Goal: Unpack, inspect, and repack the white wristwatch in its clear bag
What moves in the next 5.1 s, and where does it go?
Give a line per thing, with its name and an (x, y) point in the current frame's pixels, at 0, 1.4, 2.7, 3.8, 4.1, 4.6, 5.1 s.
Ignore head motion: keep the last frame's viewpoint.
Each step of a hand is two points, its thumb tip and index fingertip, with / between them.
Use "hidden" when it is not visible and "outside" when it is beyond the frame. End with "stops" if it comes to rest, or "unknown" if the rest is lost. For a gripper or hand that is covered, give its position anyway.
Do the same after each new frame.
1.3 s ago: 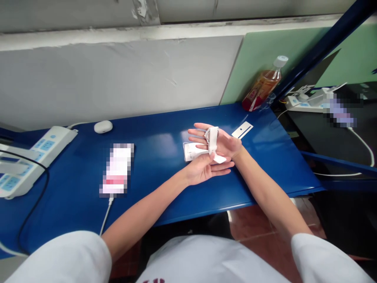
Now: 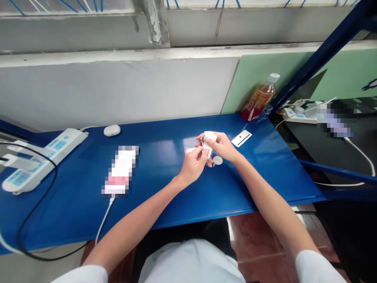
white wristwatch: (208, 141) (213, 153) hidden hidden hidden hidden hidden
clear plastic bag with white label: (191, 149) (203, 150) stops
left hand: (210, 150)/(210, 159) (206, 162)/(205, 145) (206, 164)/(204, 148) unknown
right hand: (204, 139)/(199, 140) (216, 147)/(215, 147) (219, 153)/(212, 148) (215, 153)/(211, 152) (213, 158)/(209, 154) (213, 160)/(207, 152) (213, 159)/(204, 153)

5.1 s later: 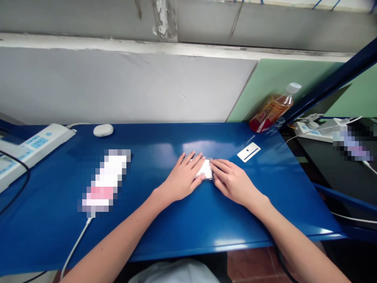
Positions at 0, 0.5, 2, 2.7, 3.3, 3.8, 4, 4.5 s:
small round translucent disc: hidden hidden hidden (192, 161) hidden hidden hidden (210, 150)
left hand: (204, 176)/(208, 160) (206, 178)/(206, 160) (199, 163)/(198, 164) (193, 163)/(193, 154) (199, 184)/(201, 152) (202, 188)/(201, 153) (202, 189)/(201, 153) (194, 168)/(195, 151)
right hand: (216, 176)/(206, 167) (212, 176)/(205, 166) (217, 154)/(216, 157) (215, 178)/(210, 157) (214, 189)/(208, 152) (215, 191)/(209, 151) (214, 190)/(209, 151) (215, 170)/(212, 154)

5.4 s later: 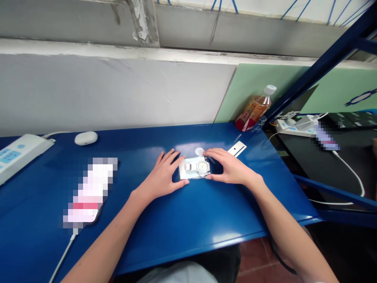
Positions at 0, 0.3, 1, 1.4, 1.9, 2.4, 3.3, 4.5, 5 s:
left hand: (187, 181)/(185, 157) (188, 182)/(185, 157) (186, 169)/(187, 155) (191, 180)/(188, 158) stops
right hand: (207, 178)/(202, 155) (207, 178)/(203, 153) (206, 163)/(203, 159) (207, 179)/(202, 157) (204, 176)/(201, 158) (208, 170)/(199, 160) (209, 169)/(201, 156) (211, 170)/(205, 164) (207, 169)/(202, 164)

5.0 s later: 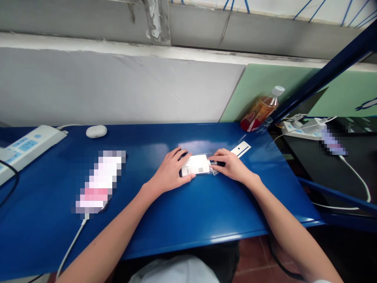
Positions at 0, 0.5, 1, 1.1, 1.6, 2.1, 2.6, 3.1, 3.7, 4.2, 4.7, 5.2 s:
white wristwatch: hidden (213, 164) (215, 164) (215, 165) (234, 153) (236, 153) (203, 149) (202, 155) (202, 156) (203, 153) stops
clear plastic bag with white label: (197, 165) (197, 164) (197, 165) (196, 164) (196, 165) (197, 166) (189, 167) stops
left hand: (193, 175)/(193, 154) (192, 174)/(192, 155) (191, 174)/(194, 154) (191, 174)/(193, 155) (191, 174)/(193, 156) (195, 174)/(194, 152) (208, 163)/(215, 173) (208, 171)/(218, 181) (207, 171)/(215, 183) (207, 170)/(213, 176) (206, 171)/(214, 176) (209, 176)/(215, 177)
right hand: (210, 166)/(206, 161) (218, 167)/(215, 162) (213, 173)/(208, 161) (212, 173)/(208, 162) (234, 155)/(233, 154) (239, 142)/(231, 150) (207, 136)/(199, 141) (206, 142)/(189, 148) (208, 141)/(187, 151) (208, 143)/(191, 144) (206, 144)/(200, 147) (205, 147)/(192, 147)

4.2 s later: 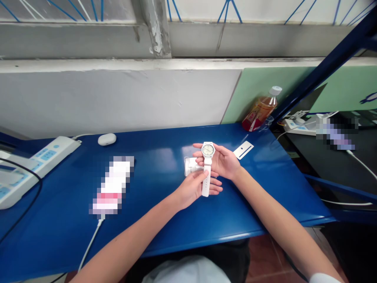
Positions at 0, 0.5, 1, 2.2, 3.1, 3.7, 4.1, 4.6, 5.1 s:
white wristwatch: (207, 154) (211, 156) (210, 155) (209, 158) (224, 152) (207, 164) (209, 164) (201, 155) (202, 161)
left hand: (211, 170)/(218, 176) (211, 171)/(219, 175) (214, 175)/(220, 176) (215, 179)/(220, 176) (204, 171)/(214, 161) (214, 178)/(217, 175) (216, 176)/(219, 174) (209, 168)/(211, 165) (198, 169)/(202, 155)
right hand: (211, 144)/(195, 146) (209, 145)/(204, 148) (209, 148)/(196, 149) (212, 146)/(195, 152) (231, 138)/(225, 141) (205, 154)/(195, 157) (211, 150)/(197, 152) (215, 143)/(205, 143) (222, 159)/(211, 153)

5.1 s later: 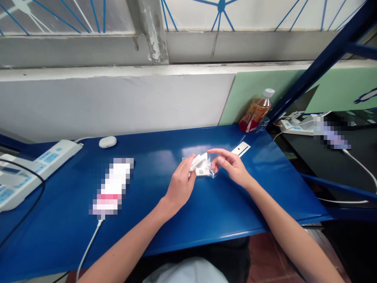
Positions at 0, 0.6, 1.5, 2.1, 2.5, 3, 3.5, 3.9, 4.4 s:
white wristwatch: (199, 161) (210, 164) (213, 163) (210, 165) (210, 165) hidden hidden hidden hidden
left hand: (195, 169)/(198, 156) (203, 176)/(205, 158) (198, 174)/(200, 161) (199, 175)/(200, 161) (199, 175)/(200, 162) (199, 175)/(200, 161) (198, 176)/(200, 162) (203, 182)/(201, 162) (203, 181)/(201, 162)
right hand: (217, 159)/(208, 153) (215, 162)/(212, 162) (217, 161)/(216, 161) (215, 166)/(209, 165) (216, 167)/(211, 166) (217, 167)/(212, 167) (213, 175)/(204, 169) (218, 164)/(213, 162) (209, 174)/(203, 164)

